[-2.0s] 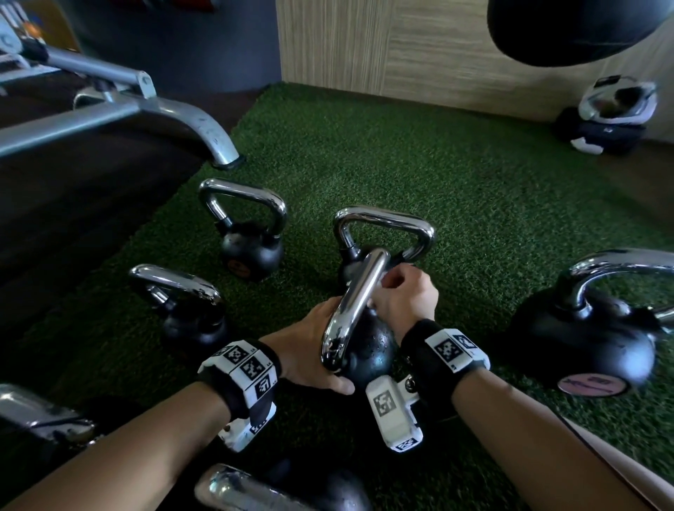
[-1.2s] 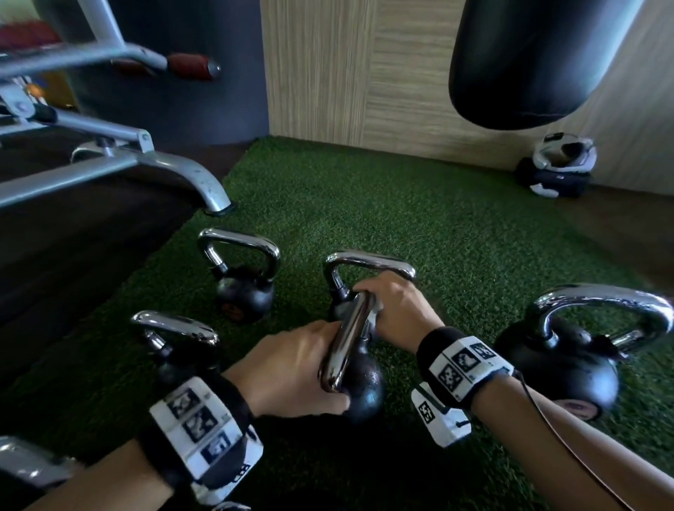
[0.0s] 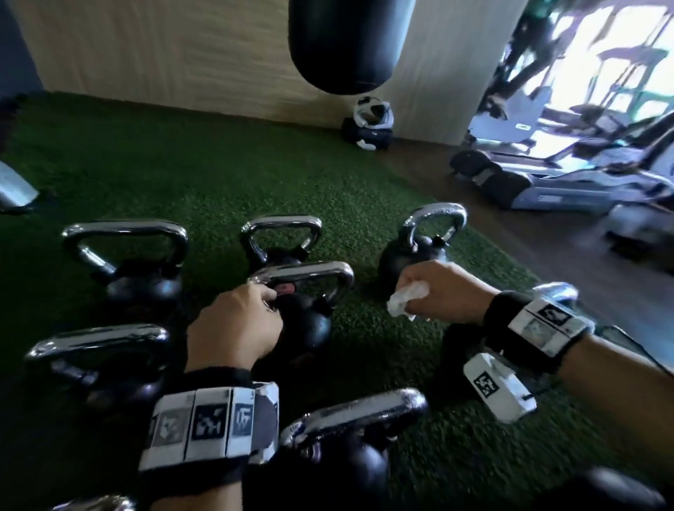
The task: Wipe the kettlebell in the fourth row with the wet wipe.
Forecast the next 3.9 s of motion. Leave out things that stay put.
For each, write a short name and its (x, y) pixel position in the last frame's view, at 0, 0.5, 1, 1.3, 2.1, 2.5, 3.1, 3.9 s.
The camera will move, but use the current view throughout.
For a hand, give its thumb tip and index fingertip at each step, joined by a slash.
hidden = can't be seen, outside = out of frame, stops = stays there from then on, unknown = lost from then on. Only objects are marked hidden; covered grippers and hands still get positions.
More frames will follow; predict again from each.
white wet wipe: (405, 299) (395, 339) (427, 358) (446, 362) (391, 407) (412, 405) (428, 406) (458, 408)
black kettlebell with chrome handle: (345, 453) (345, 453) (345, 453) (345, 453) (352, 457) (353, 459) (364, 466) (380, 479)
left hand: (268, 306)/(279, 284) (209, 407)/(253, 380) outside/(279, 454) outside/(267, 460) (359, 510)/(300, 454) (353, 507)/(297, 450) (357, 507)/(298, 438) (246, 459)/(276, 416)
right hand: (406, 307)/(404, 301) (392, 351)/(382, 332) (418, 368)/(421, 356) (446, 356)/(435, 354) (389, 417)/(375, 386) (402, 405)/(397, 406) (430, 414)/(429, 399) (468, 415)/(465, 396)

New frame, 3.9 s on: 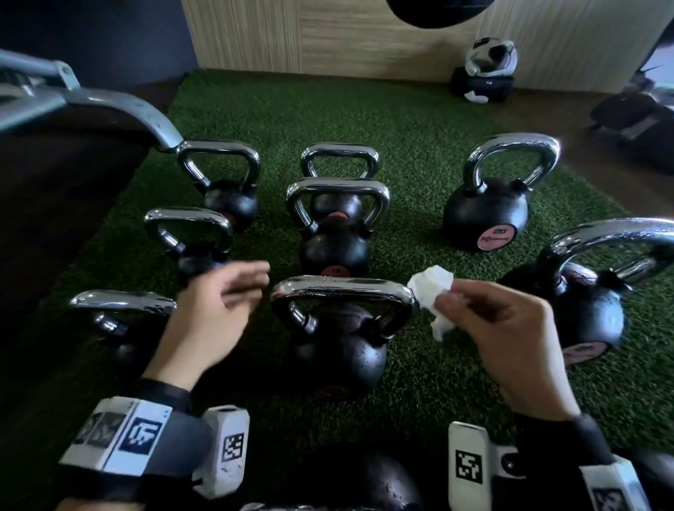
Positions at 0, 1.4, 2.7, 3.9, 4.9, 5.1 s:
white wet wipe: (433, 295) (328, 278) (288, 340) (326, 268) (347, 348) (348, 363)
black kettlebell with chrome handle: (340, 333) (345, 332) (339, 333) (343, 326) (346, 317) (346, 317)
left hand: (252, 303)/(273, 272) (321, 278)/(332, 255) (303, 324)/(288, 348) (326, 265)/(326, 250) (353, 353)/(345, 342) (358, 365)/(344, 358)
right hand: (441, 302)/(445, 287) (372, 336)/(373, 325) (370, 350)/(371, 316) (343, 327)/(347, 291) (348, 332)/(348, 298) (345, 331)/(348, 301)

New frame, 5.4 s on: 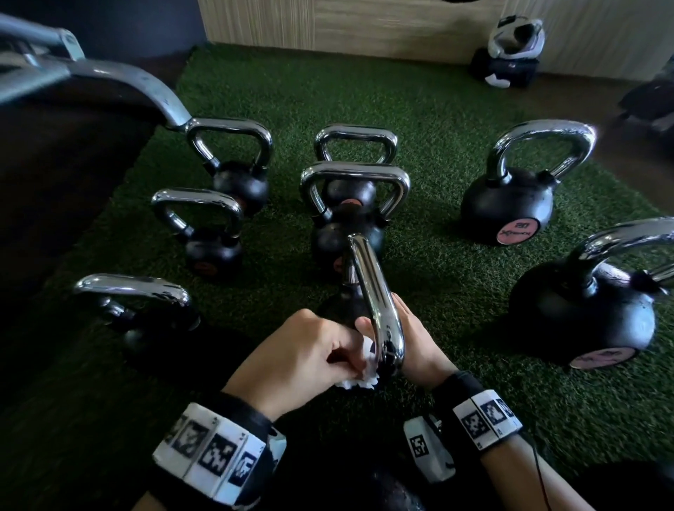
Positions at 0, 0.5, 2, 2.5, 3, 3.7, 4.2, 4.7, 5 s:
white wet wipe: (362, 369) (329, 293) (384, 269) (381, 239) (376, 259) (364, 307) (367, 331) (361, 343) (369, 301)
black kettlebell with chrome handle: (361, 314) (360, 322) (366, 317) (364, 314) (362, 313) (357, 298) (359, 310) (361, 313) (362, 315)
left hand: (369, 372)/(370, 371) (328, 299)/(331, 274) (376, 377)/(360, 288) (373, 375)/(370, 282) (366, 374)/(364, 276) (366, 349)/(372, 309) (366, 376)/(383, 301) unknown
right hand: (358, 324)/(363, 296) (401, 277)/(396, 267) (378, 286)/(378, 261) (375, 250)/(378, 236) (384, 271)/(383, 249) (362, 318)/(373, 303) (362, 333)/(352, 311) (356, 342)/(351, 333) (359, 317)/(363, 301)

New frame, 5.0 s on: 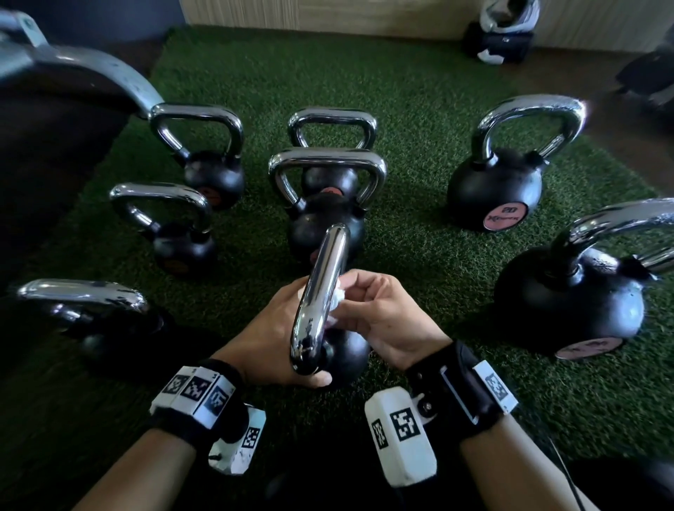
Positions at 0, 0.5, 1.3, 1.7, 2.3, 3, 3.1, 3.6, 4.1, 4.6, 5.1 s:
white wet wipe: (336, 298) (345, 264) (345, 300) (345, 321) (324, 346) (403, 283) (403, 283) (468, 363) outside outside outside
black kettlebell with chrome handle: (326, 315) (329, 313) (327, 314) (322, 319) (319, 314) (315, 318) stops
left hand: (340, 383)/(351, 276) (342, 377)/(341, 265) (331, 383)/(329, 291) (279, 295)/(327, 248) (321, 255)/(338, 251) (272, 301)/(267, 258) (270, 302)/(267, 254) (228, 391)/(254, 357) outside/(271, 509) outside outside
right hand: (327, 316)/(329, 299) (331, 288)/(345, 272) (333, 267)/(351, 279) (344, 328)/(336, 325) (284, 334)/(327, 324) (368, 277)/(375, 251) (369, 280)/(376, 250) (436, 380)/(450, 317) outside outside outside

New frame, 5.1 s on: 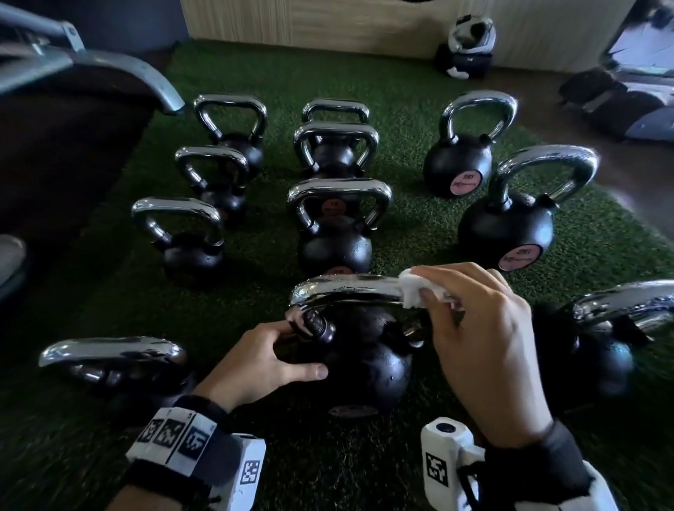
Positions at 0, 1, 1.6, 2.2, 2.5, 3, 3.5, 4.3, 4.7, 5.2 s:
white wet wipe: (423, 290) (430, 364) (381, 390) (376, 259) (349, 273) (282, 299) (280, 333) (341, 276) (343, 276) (345, 269)
large black kettlebell with chrome handle: (356, 343) (364, 339) (364, 339) (367, 340) (363, 342) (358, 342) (358, 344) (357, 330) stops
left hand: (331, 374)/(325, 338) (358, 391)/(348, 413) (360, 366)/(385, 397) (377, 268)/(380, 232) (341, 280)/(346, 265) (281, 313)/(283, 296) (302, 339)/(301, 331) (347, 280)/(347, 265) (348, 280)/(346, 270) (351, 267)/(350, 253)
right hand: (427, 292)/(414, 273) (431, 374)/(430, 357) (393, 402)/(420, 386) (387, 332)/(402, 319) (386, 333)/(395, 319) (387, 333)/(395, 319) (383, 340)/(395, 324) (373, 324)/(376, 290) (375, 322)/(373, 301) (375, 322)/(374, 302)

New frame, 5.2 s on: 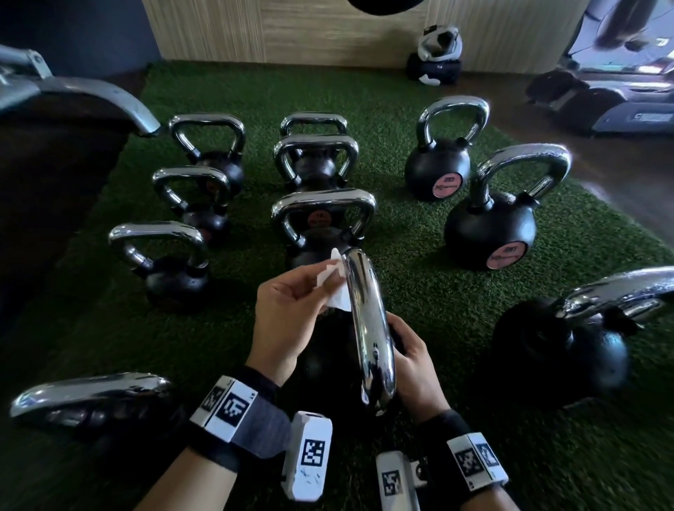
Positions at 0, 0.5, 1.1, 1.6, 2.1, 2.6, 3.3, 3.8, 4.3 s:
white wet wipe: (335, 282) (347, 345) (351, 404) (327, 340) (403, 331) (423, 332) (378, 308) (385, 284) (377, 275)
large black kettlebell with chrome handle: (353, 341) (357, 346) (355, 343) (358, 343) (358, 343) (367, 344) (353, 345) stops
left hand: (342, 280)/(339, 265) (353, 356)/(349, 347) (356, 412)/(350, 411) (329, 346)/(324, 299) (329, 364)/(334, 316) (401, 399)/(336, 319) (346, 422)/(347, 314) (354, 345)/(360, 298) (343, 337)/(354, 327)
right hand: (370, 333)/(367, 312) (372, 335)/(368, 315) (373, 339)/(368, 319) (380, 335)/(380, 313) (410, 347)/(410, 311) (426, 341)/(423, 312) (376, 311)/(383, 300) (385, 278)/(385, 264) (389, 277)/(383, 257)

